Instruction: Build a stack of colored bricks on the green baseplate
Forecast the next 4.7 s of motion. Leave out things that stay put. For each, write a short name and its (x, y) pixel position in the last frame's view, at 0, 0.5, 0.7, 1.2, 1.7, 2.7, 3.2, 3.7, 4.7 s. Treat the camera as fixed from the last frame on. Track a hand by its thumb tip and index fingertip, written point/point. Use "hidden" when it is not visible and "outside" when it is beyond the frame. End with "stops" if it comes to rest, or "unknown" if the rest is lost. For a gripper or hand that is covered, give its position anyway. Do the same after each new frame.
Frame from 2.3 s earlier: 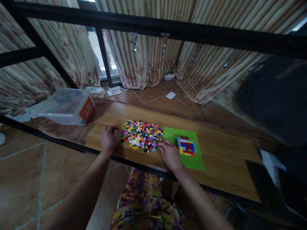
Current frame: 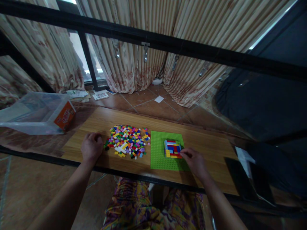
small black brick: (136, 158) (136, 158) (136, 158) (136, 158) (136, 158) (136, 158) (132, 157) (178, 161) (182, 154)
right hand: (181, 153)/(180, 155) (182, 152)/(182, 153) (181, 152)/(181, 153) (186, 151)/(185, 153) (154, 165)/(151, 164) (144, 156)/(143, 152) (134, 158)/(131, 159) (180, 163)/(178, 161) (183, 154)/(182, 153)

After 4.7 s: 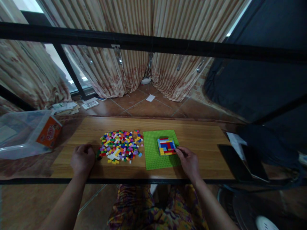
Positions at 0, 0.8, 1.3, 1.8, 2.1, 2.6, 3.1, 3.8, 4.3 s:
small black brick: hidden (130, 160) (130, 160) (130, 160) (130, 160) (132, 160) (138, 157) (175, 153) (175, 151)
right hand: (177, 150)/(176, 149) (183, 147)/(179, 149) (138, 164)/(134, 164) (132, 159)/(132, 156) (132, 157)/(132, 158) (134, 160)/(133, 158) (141, 159)/(137, 156) (176, 154)/(175, 152) (176, 152)/(177, 151)

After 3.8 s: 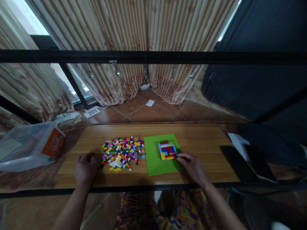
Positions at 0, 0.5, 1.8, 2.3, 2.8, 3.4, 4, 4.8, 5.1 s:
right hand: (178, 157)/(176, 156) (177, 156)/(178, 155) (154, 186)/(152, 186) (124, 183)/(121, 188) (125, 158)/(123, 159) (112, 149)/(110, 145) (126, 154)/(122, 157) (132, 148)/(128, 148) (129, 153)/(126, 156)

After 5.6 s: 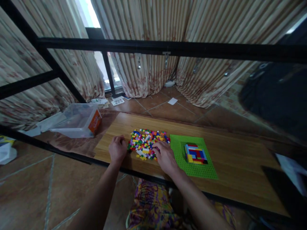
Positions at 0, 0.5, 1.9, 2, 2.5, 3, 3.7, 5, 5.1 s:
small brown brick: (153, 148) (191, 167) (196, 160) stops
small dark brick: hidden hidden hidden hidden hidden hidden (132, 153) (198, 161) (199, 162)
right hand: (154, 149)/(151, 149) (193, 169)/(190, 167) (198, 160)/(196, 161) (198, 160)/(196, 161) (199, 162)/(196, 162) (137, 155)/(133, 157) (132, 154)/(132, 155) (202, 160)/(198, 161) (202, 160)/(198, 161)

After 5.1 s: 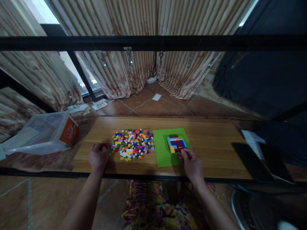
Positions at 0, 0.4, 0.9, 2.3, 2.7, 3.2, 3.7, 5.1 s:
small dark brick: (180, 151) (180, 151) (180, 151) (178, 150) (179, 150) (179, 147) (176, 147) (177, 145)
right hand: (182, 149)/(180, 151) (181, 149)/(180, 151) (180, 152)/(180, 151) (180, 153)/(178, 151) (181, 153)/(178, 151) (182, 148)/(181, 147) (177, 146)/(176, 146) (180, 148)/(176, 145)

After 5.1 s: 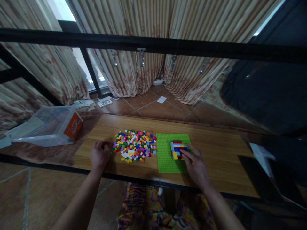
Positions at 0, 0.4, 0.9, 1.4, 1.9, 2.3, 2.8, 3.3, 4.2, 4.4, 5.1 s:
small dark red brick: hidden hidden hidden hidden hidden (150, 156) (149, 156) (151, 156) (181, 158) stops
right hand: (183, 155)/(180, 151) (183, 154)/(181, 152) (183, 154)/(181, 152) (183, 151)/(185, 146) (182, 151)/(183, 144) (156, 160)/(152, 159) (149, 157)/(149, 158) (152, 159)/(149, 158) (184, 158)/(181, 157) (183, 159)/(180, 157) (185, 159)/(182, 157)

